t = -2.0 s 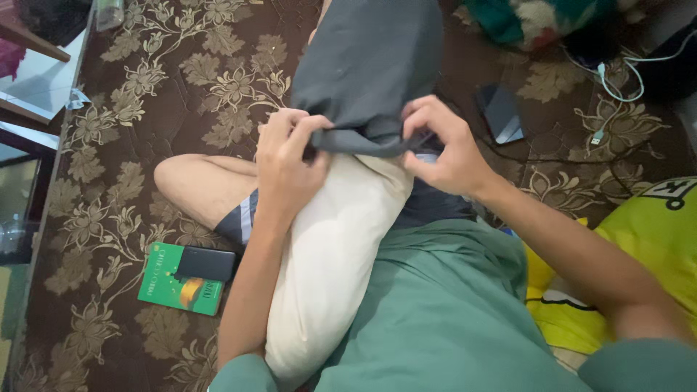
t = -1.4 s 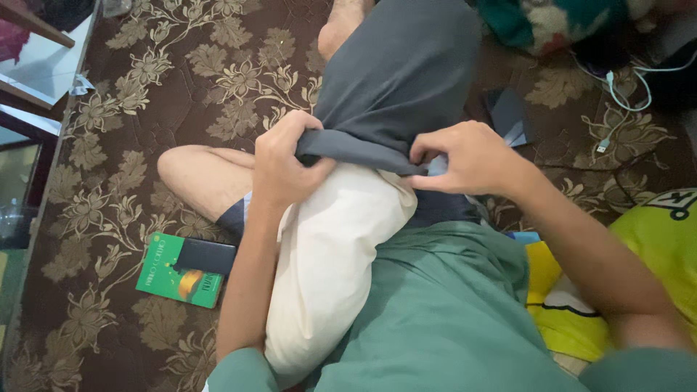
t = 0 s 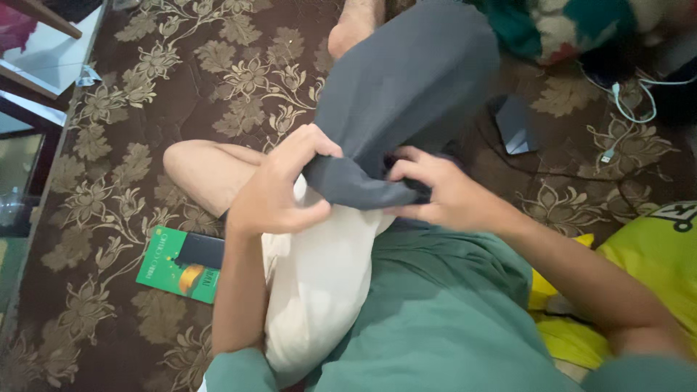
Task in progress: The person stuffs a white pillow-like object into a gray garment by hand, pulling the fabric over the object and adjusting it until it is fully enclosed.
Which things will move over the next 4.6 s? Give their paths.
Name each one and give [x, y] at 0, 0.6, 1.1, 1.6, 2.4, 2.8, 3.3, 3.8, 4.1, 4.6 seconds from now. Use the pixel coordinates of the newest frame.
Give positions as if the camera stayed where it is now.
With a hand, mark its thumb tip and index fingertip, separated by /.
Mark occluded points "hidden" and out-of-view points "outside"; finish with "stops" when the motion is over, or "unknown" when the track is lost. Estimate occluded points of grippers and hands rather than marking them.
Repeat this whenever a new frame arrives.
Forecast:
white bolster pillow: [318, 272] [322, 263] [341, 203] [380, 161] [358, 182] [358, 186] [351, 189] [352, 191] [357, 191] [358, 196]
gray fabric pillow cover: [397, 103] [413, 103] [399, 39] [328, 18] [418, 38] [407, 44] [404, 41] [408, 49] [418, 43] [400, 51]
left hand: [325, 193]/[328, 160] [318, 161]/[324, 157] [349, 109]/[348, 88] [331, 54]/[331, 29] [326, 75]/[314, 69] [304, 62]/[304, 57] [319, 92]/[315, 67] [301, 78]/[297, 50] [322, 89]/[320, 54] [295, 71]/[285, 57]
right hand: [394, 218]/[387, 185] [423, 210]/[410, 178] [452, 32]/[468, 15] [427, 3]/outside [426, 116]/[444, 100] [442, 89]/[465, 82] [411, 116]/[419, 84] [402, 108]/[430, 113] [438, 100]/[447, 72] [443, 104]/[473, 103]

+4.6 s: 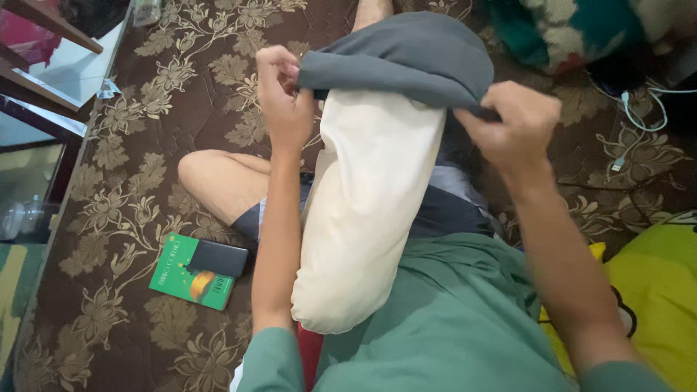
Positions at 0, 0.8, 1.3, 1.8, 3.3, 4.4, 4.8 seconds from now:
white bolster pillow: [366, 201] [357, 213] [351, 217] [356, 218] [346, 239] [328, 201] [300, 215]
gray fabric pillow cover: [408, 60] [416, 74] [418, 75] [423, 79] [415, 93] [423, 104] [466, 145]
left hand: [306, 80]/[296, 66] [323, 113]/[346, 116] [323, 133]/[332, 122] [302, 121]/[314, 98] [317, 159]/[318, 143] [338, 237]/[338, 191] [391, 261]/[369, 228]
right hand: [451, 111]/[481, 110] [431, 150]/[437, 124] [400, 158]/[405, 135] [443, 180]/[464, 158] [440, 171]/[437, 147] [418, 185]/[447, 193] [381, 214]/[397, 205]

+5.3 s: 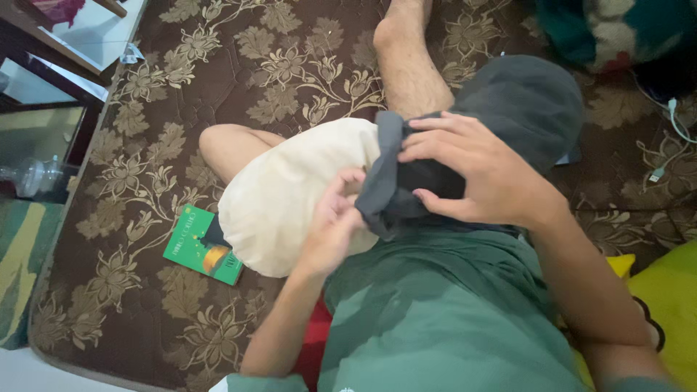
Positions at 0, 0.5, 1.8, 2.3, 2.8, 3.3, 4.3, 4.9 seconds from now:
white bolster pillow: [300, 196] [288, 198] [327, 184] [318, 178] [311, 182] [276, 222] [278, 224] [287, 234]
gray fabric pillow cover: [495, 125] [492, 125] [499, 167] [487, 170] [492, 160] [498, 169] [485, 172] [478, 167]
left hand: [372, 213]/[368, 174] [380, 192]/[346, 162] [415, 236]/[399, 214] [404, 225]/[380, 187] [374, 231]/[380, 192] [396, 246]/[422, 183] [353, 228]/[353, 173] [354, 202]/[351, 158]
right hand: [422, 191]/[409, 158] [413, 215]/[389, 144] [448, 114]/[434, 93] [435, 122]/[431, 111] [437, 144]/[428, 112] [443, 268]/[411, 258] [441, 180]/[433, 169] [426, 165]/[419, 159]

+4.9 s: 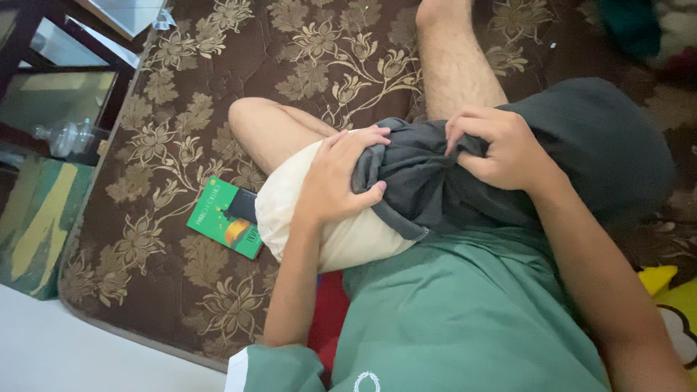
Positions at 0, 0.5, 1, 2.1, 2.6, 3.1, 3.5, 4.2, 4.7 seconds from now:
white bolster pillow: [310, 218] [316, 221] [315, 214] [317, 213] [319, 213] [320, 213] [320, 213] [329, 210] [335, 178]
gray fabric pillow cover: [523, 163] [528, 165] [529, 162] [546, 159] [550, 160] [549, 160] [548, 160] [535, 147] [551, 137]
left hand: [382, 190]/[384, 143] [381, 187]/[383, 141] [380, 187]/[382, 141] [389, 182]/[386, 135] [389, 183]/[386, 137] [389, 183]/[386, 136] [389, 184]/[386, 136] [371, 151]/[355, 125] [411, 227]/[393, 192]
right hand: [462, 156]/[456, 149] [461, 154]/[454, 146] [459, 153]/[451, 146] [456, 143]/[451, 138] [455, 142]/[451, 138] [455, 142]/[450, 138] [455, 142]/[451, 139] [427, 225]/[445, 206] [445, 151]/[446, 148]

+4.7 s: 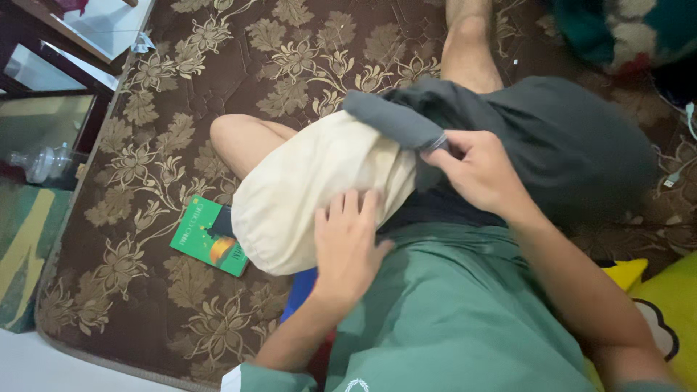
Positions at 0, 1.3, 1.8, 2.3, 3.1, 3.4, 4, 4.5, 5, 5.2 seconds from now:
white bolster pillow: [321, 191] [309, 174] [315, 142] [308, 140] [307, 177] [301, 202] [311, 238] [326, 287] [330, 295] [329, 293]
gray fabric pillow cover: [517, 142] [526, 147] [539, 139] [527, 161] [543, 184] [545, 206] [527, 213] [521, 210] [516, 210] [513, 207]
left hand: [396, 234]/[377, 201] [385, 146]/[383, 115] [423, 172]/[440, 88] [385, 182]/[385, 145] [442, 185]/[460, 146] [413, 235]/[431, 218] [450, 205]/[479, 179] [347, 206]/[357, 208] [364, 210]/[355, 195] [360, 206]/[360, 195]
right hand: [423, 160]/[424, 157] [431, 191]/[411, 124] [459, 126]/[490, 94] [482, 143]/[508, 103] [461, 257]/[428, 241] [489, 276]/[432, 275] [479, 296]/[427, 298] [495, 301]/[467, 302] [492, 298]/[462, 299] [497, 294]/[462, 295]

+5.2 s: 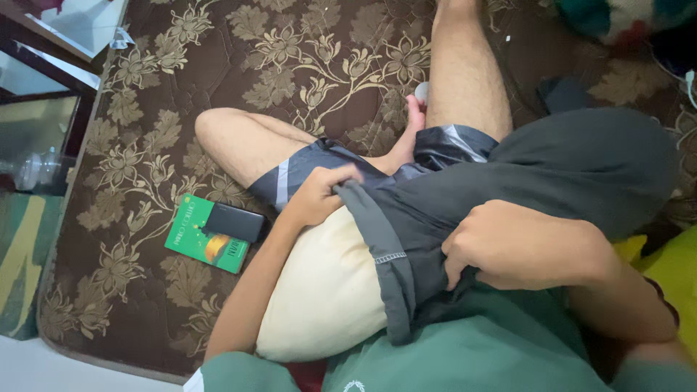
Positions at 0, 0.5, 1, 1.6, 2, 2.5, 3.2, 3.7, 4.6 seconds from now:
white bolster pillow: [323, 286] [324, 296] [347, 255] [340, 247] [353, 207] [349, 196] [352, 225] [343, 248] [325, 250]
gray fabric pillow cover: [506, 191] [460, 202] [391, 108] [374, 87] [369, 56] [388, 50] [380, 72] [375, 88] [345, 73]
left hand: [352, 197]/[351, 185] [344, 172]/[334, 181] [320, 148]/[320, 146] [297, 198]/[298, 162] [356, 180]/[347, 159] [365, 198]/[362, 170] [312, 166]/[305, 152] [304, 171]/[302, 156] [297, 177]/[300, 165]
right hand: [492, 279]/[457, 282] [489, 183]/[470, 145] [435, 23]/[410, 7] [417, 204]/[416, 179] [416, 152]/[413, 120] [411, 135]/[422, 122] [426, 159]/[435, 155] [405, 165]/[402, 155] [363, 148]/[359, 128]

